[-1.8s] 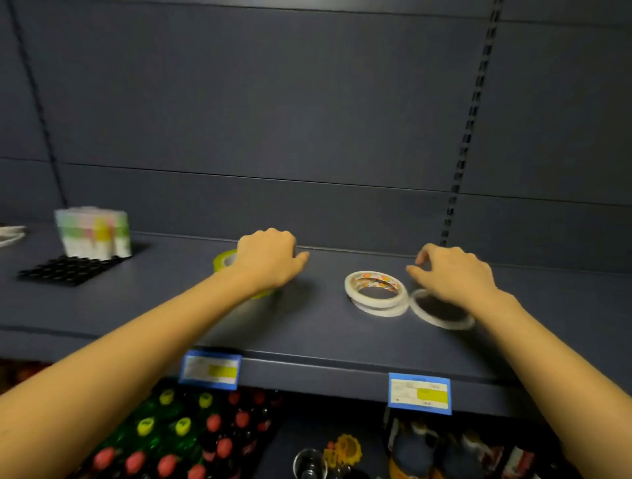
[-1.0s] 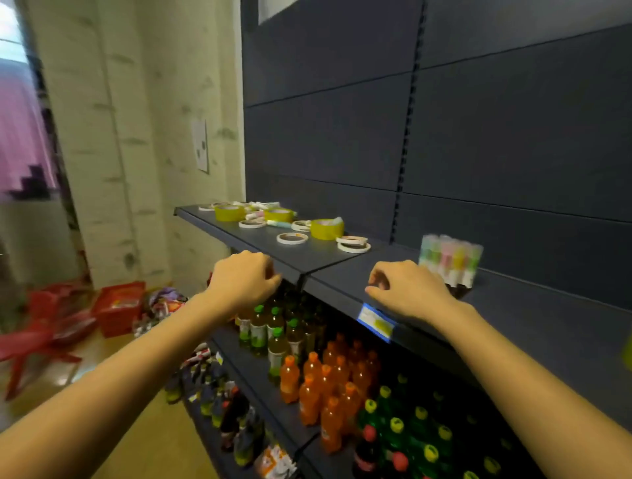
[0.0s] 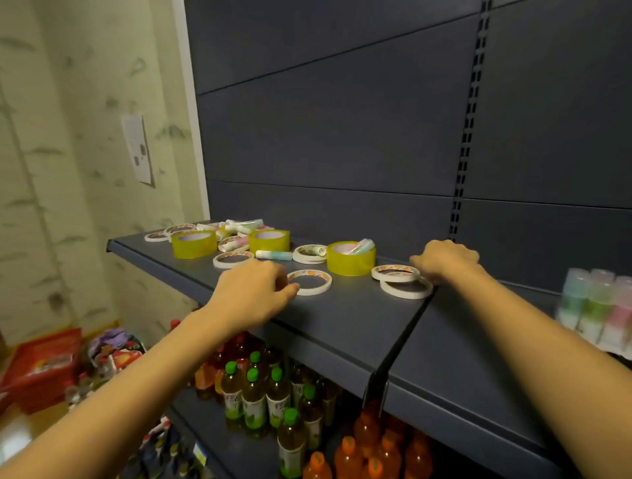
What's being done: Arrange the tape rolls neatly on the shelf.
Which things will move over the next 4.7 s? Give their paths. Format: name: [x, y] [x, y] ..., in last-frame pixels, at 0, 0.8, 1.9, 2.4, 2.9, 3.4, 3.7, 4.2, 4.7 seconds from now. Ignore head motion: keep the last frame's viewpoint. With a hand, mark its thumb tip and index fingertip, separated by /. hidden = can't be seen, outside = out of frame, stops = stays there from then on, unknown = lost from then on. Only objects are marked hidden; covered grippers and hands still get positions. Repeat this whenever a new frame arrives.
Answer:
thin white tape roll: [395, 273] [438, 247] outside hidden hidden hidden hidden hidden hidden
thin white tape roll: [406, 286] [402, 283] outside hidden hidden hidden hidden hidden hidden
left hand: [302, 276]/[287, 280] [387, 262]/[364, 269] [619, 314]/[556, 316] unknown
right hand: [415, 255]/[429, 258] [451, 236]/[481, 254] outside unknown

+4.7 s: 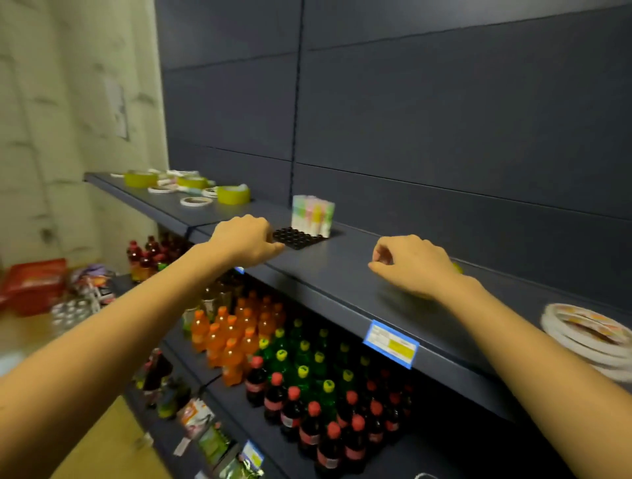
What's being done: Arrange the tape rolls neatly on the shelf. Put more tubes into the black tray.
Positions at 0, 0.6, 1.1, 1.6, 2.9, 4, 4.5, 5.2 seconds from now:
teal and white glue tube: [238, 187] [238, 187] [238, 187] [230, 188] [265, 191] [320, 220] [311, 219] [311, 211]
pink and white glue tube: hidden hidden hidden hidden [241, 183] [276, 197] [285, 208] [291, 211]
left hand: [286, 241]/[264, 248] [99, 216]/[86, 217] [118, 204]/[113, 204] [169, 180]/[167, 183] [242, 176]/[244, 174] [276, 188]/[278, 182] [284, 198]/[285, 190] [279, 204]/[293, 193]
right hand: [369, 257]/[372, 255] [166, 218]/[174, 219] [170, 197]/[176, 202] [217, 175]/[220, 177] [255, 171]/[259, 174] [314, 202]/[326, 200] [303, 195]/[320, 203] [288, 182]/[289, 180]

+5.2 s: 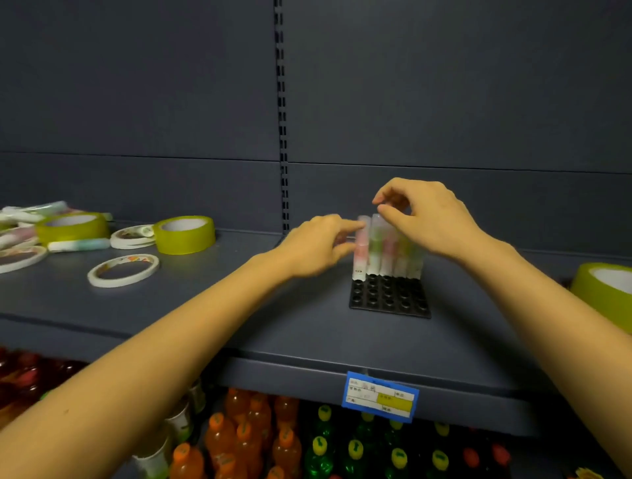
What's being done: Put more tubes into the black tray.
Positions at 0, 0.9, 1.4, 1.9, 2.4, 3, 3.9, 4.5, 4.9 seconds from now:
thin white tape roll: [123, 270] [120, 268] [123, 236] [259, 232] [530, 330] outside outside outside outside
wide yellow tape roll: [185, 234] [184, 235] [211, 232] [331, 275] outside outside outside stops
left hand: [356, 243]/[364, 218] [108, 259]/[72, 269] [105, 225]/[78, 240] [233, 216]/[215, 238] [495, 301]/[455, 326] outside/[601, 270] outside outside [591, 381]/[539, 414]
right hand: [382, 203]/[372, 199] [182, 211]/[211, 218] [215, 218]/[234, 223] [361, 258]/[367, 281] outside outside outside outside outside

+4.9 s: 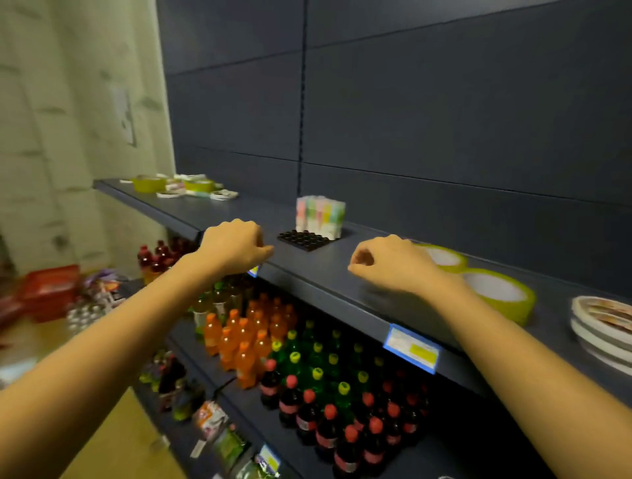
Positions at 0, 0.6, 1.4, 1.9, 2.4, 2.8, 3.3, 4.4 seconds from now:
green and white glue tube: [221, 192] [221, 192] [221, 192] [218, 191] [231, 179] [233, 180] [248, 195] [311, 217]
thin white tape roll: [224, 194] [224, 194] [224, 194] [224, 194] [224, 194] [225, 195] [226, 187] [253, 206]
left hand: [274, 243]/[254, 250] [135, 218]/[123, 222] [171, 189]/[166, 192] [189, 179]/[186, 184] [204, 178]/[202, 182] [217, 188]/[222, 186] [226, 180]/[220, 182] [255, 198]/[246, 200]
right hand: [346, 262]/[347, 264] [188, 221]/[197, 224] [206, 187]/[212, 189] [212, 184]/[222, 186] [220, 180]/[229, 181] [221, 178]/[227, 177] [233, 192]/[239, 189] [300, 206]/[308, 196]

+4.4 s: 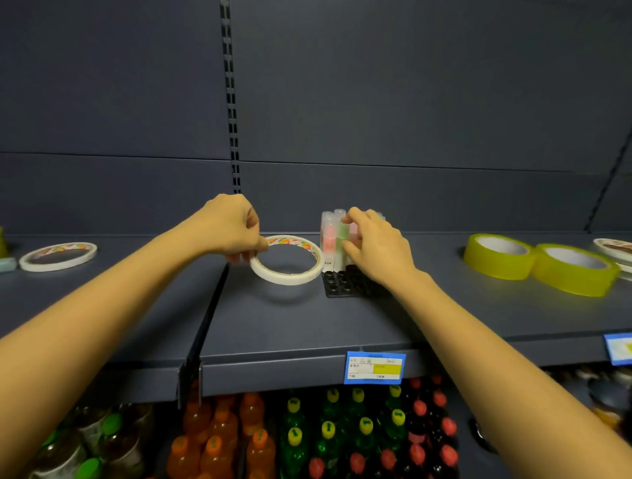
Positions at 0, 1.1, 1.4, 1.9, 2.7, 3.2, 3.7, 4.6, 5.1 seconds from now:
thin white tape roll: [286, 260] outside outside outside outside stops
teal and white glue tube: [7, 265] [7, 265] [7, 265] [7, 265] [7, 265] [7, 265] [7, 265] [7, 265] outside
left hand: [268, 243]/[257, 252] outside/[628, 283] outside outside outside/[631, 219] outside/[605, 315] outside outside outside
right hand: [345, 233]/[344, 215] outside outside outside outside outside [481, 386]/[453, 380] outside outside

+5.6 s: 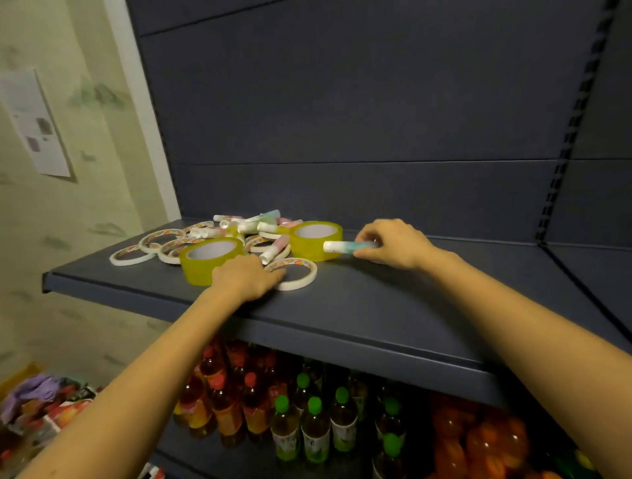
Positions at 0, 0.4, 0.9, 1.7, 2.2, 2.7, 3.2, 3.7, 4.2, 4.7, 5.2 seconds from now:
teal and white glue tube: [350, 247] [460, 260] outside outside hidden hidden hidden hidden hidden hidden outside
thin white tape roll: [290, 274] [364, 262] outside outside outside hidden hidden hidden hidden hidden hidden
left hand: [283, 264]/[260, 278] [349, 246]/[321, 264] [606, 261]/[561, 278] outside outside unknown
right hand: [353, 251]/[356, 244] [456, 250]/[459, 232] outside outside outside unknown

